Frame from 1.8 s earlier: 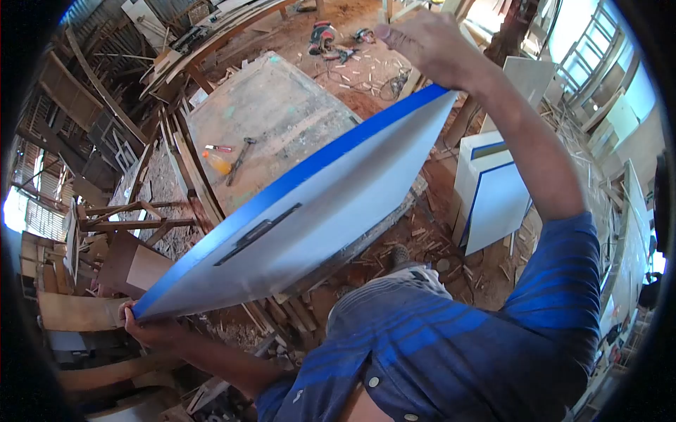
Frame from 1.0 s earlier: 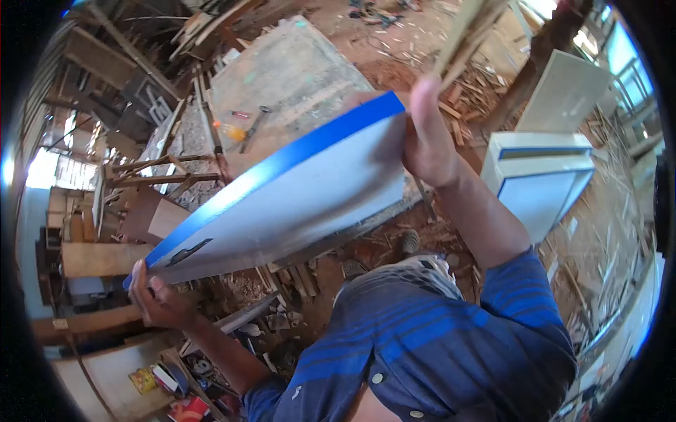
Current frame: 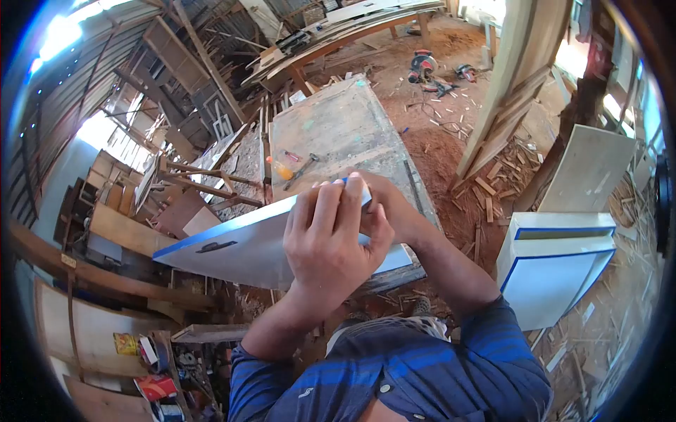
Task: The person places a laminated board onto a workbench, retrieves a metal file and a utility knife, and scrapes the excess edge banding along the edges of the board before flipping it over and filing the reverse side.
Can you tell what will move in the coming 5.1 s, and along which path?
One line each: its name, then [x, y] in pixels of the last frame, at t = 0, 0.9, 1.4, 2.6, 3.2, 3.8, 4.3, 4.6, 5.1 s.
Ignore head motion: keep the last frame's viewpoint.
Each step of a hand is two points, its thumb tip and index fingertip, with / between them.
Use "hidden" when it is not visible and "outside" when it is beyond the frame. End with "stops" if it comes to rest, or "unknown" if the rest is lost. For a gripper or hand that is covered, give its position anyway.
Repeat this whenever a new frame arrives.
white laminated board with blue edge: [269, 245] [244, 268] [196, 312] [188, 297] [236, 321] [261, 310] [331, 298] [314, 263] [315, 236]
long flexible metal ruler: [413, 187] [413, 187] [413, 187] [413, 187] [413, 187] [413, 187] [413, 187] [447, 253] [531, 306]
left hand: [375, 214]/[355, 174] [180, 270]/[168, 254] [166, 276]/[150, 263] [153, 274]/[150, 274] [160, 319]/[163, 315] [151, 319]/[167, 307] [147, 296]/[165, 283] [148, 281]/[163, 274] [155, 266]/[169, 259]
right hand: [337, 225]/[330, 193] [384, 189]/[391, 160] [256, 165]/[263, 123] [184, 257]/[203, 247] [460, 344]/[461, 284] [414, 291]/[378, 278] [427, 279]/[433, 278] [444, 269]/[448, 271] [496, 326]/[495, 327]

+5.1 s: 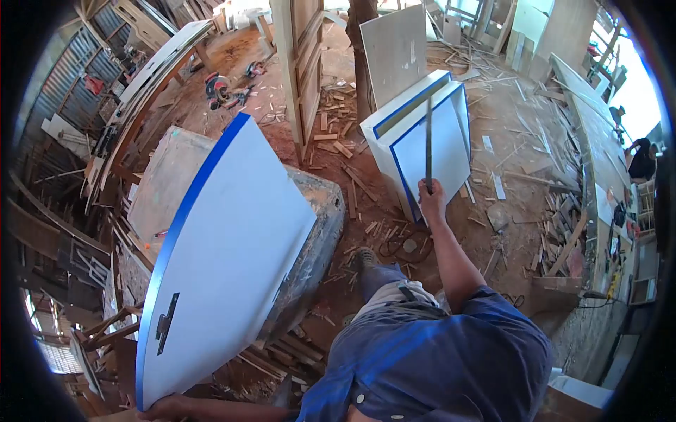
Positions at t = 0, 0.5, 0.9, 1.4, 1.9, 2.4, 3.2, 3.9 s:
white laminated board with blue edge: [227, 258] [227, 280] [243, 292] [228, 264] [210, 252] [258, 262] [275, 270] [267, 270]
long flexible metal ruler: [429, 146] [430, 92] hidden hidden hidden hidden hidden hidden
left hand: [139, 406]/[144, 392] [131, 383]/[137, 377] [123, 386]/[132, 385] [129, 401]/[133, 385] [178, 363]/[180, 354] [209, 318]/[223, 327] [259, 336]/[267, 351] [262, 344]/[260, 357]
right hand: [421, 181]/[422, 184] [417, 102]/[425, 100] [384, 87]/[391, 94] [291, 178]/[273, 181] [257, 183]/[260, 182] [261, 191]/[272, 181] [286, 215]/[294, 204] [246, 260]/[238, 239]

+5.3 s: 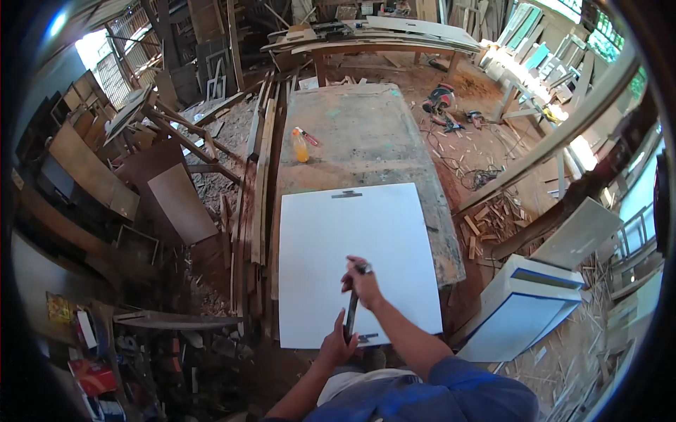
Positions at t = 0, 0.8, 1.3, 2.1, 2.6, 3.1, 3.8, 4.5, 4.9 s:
claw hammer: [354, 298] [291, 414] outside [229, 397] [232, 387] [232, 378] [218, 412] [212, 421] [211, 420]
dusty grey jigsaw: hidden [207, 412] [207, 412] [207, 412] [207, 412] [207, 412] [198, 417] [191, 420] [191, 421]
left hand: [357, 338]/[338, 313] outside outside [213, 400]/[215, 401] [210, 394]/[211, 394] [211, 390]/[209, 389] [199, 420]/[197, 412] outside/[190, 418] outside/[189, 419]
right hand: [348, 265]/[346, 259] outside outside [212, 405]/[210, 400] [224, 394]/[224, 390] [218, 388]/[217, 384] [193, 400]/[191, 395] [189, 395]/[183, 390] [199, 406]/[192, 400]

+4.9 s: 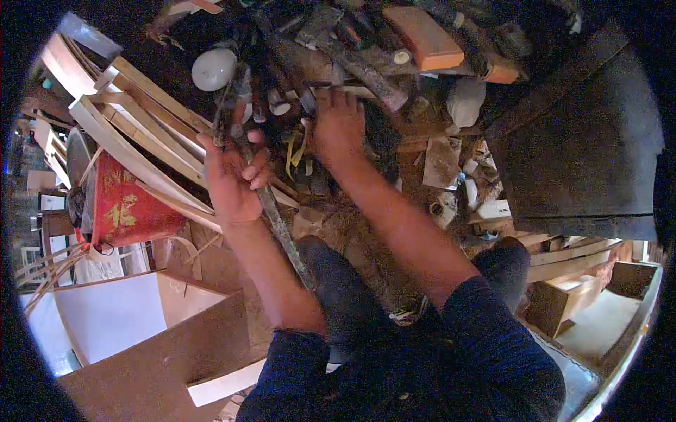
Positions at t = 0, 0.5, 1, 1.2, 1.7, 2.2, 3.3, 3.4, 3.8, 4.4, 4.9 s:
claw hammer: [269, 206] [272, 204] [305, 215] [327, 234] [392, 220] [452, 357] hidden hidden hidden hidden hidden
metal file with red and black handle: hidden hidden [452, 123] [461, 147] [438, 191] [540, 331] hidden hidden hidden hidden hidden
dusty grey jigsaw: [229, 108] [229, 114] [264, 133] [264, 133] [264, 133] hidden hidden hidden hidden hidden hidden
left hand: [198, 135]/[239, 104] [205, 139]/[245, 113] [274, 149]/[297, 152] [334, 162]/[338, 168] [379, 174]/[385, 170] [517, 306]/[474, 282] unknown
right hand: [301, 124]/[320, 100] [272, 113]/[264, 91] [500, 155]/[483, 131] [482, 222]/[464, 180] [438, 239]/[435, 238] outside/[502, 397] unknown

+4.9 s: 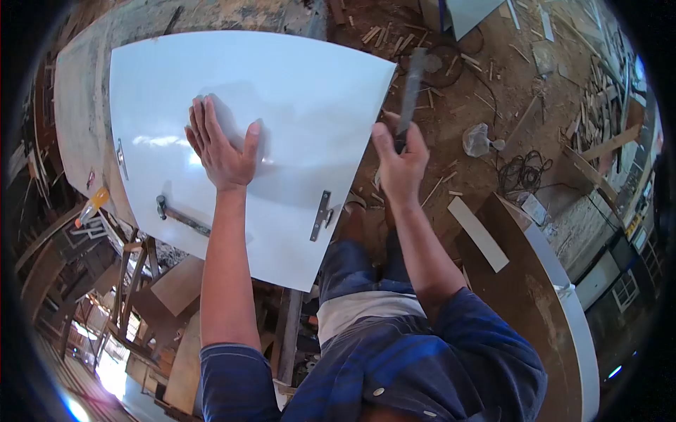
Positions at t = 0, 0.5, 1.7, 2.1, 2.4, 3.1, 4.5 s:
metal file with red and black handle: [410, 97] [408, 111] [391, 150] [368, 124] [376, 156] [396, 157] [420, 128]
left hand: [258, 122]/[207, 98] [261, 127]/[206, 100] [278, 88]/[233, 46] [288, 88]/[242, 40] [286, 87]/[241, 37] unknown
right hand: [381, 125]/[383, 126] [369, 135]/[371, 143] [407, 174]/[411, 157] [389, 139]/[392, 129] [390, 174]/[399, 163] [392, 172]/[402, 156] [407, 138]/[424, 126]

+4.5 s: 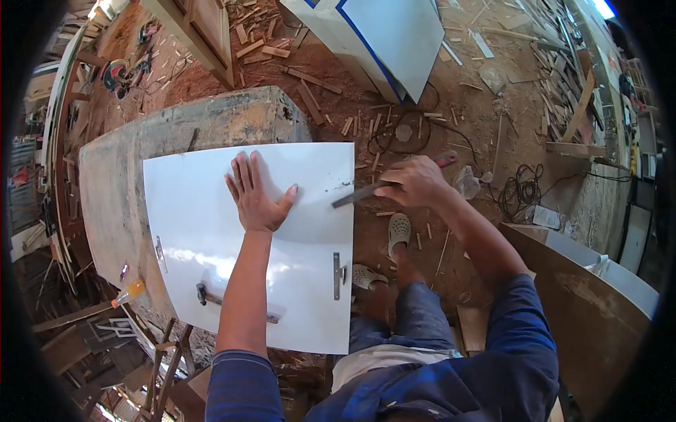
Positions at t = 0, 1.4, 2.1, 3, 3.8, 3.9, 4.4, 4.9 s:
metal file with red and black handle: [386, 184] [366, 152] [371, 143] [369, 136] [373, 196] [364, 187] [359, 175] [368, 184]
right hand: [377, 193]/[389, 182] [359, 163]/[371, 154] [365, 153]/[372, 145] [363, 146]/[375, 138] [373, 199]/[383, 198] [362, 187]/[372, 186] [354, 175]/[363, 176] [364, 186]/[374, 185]

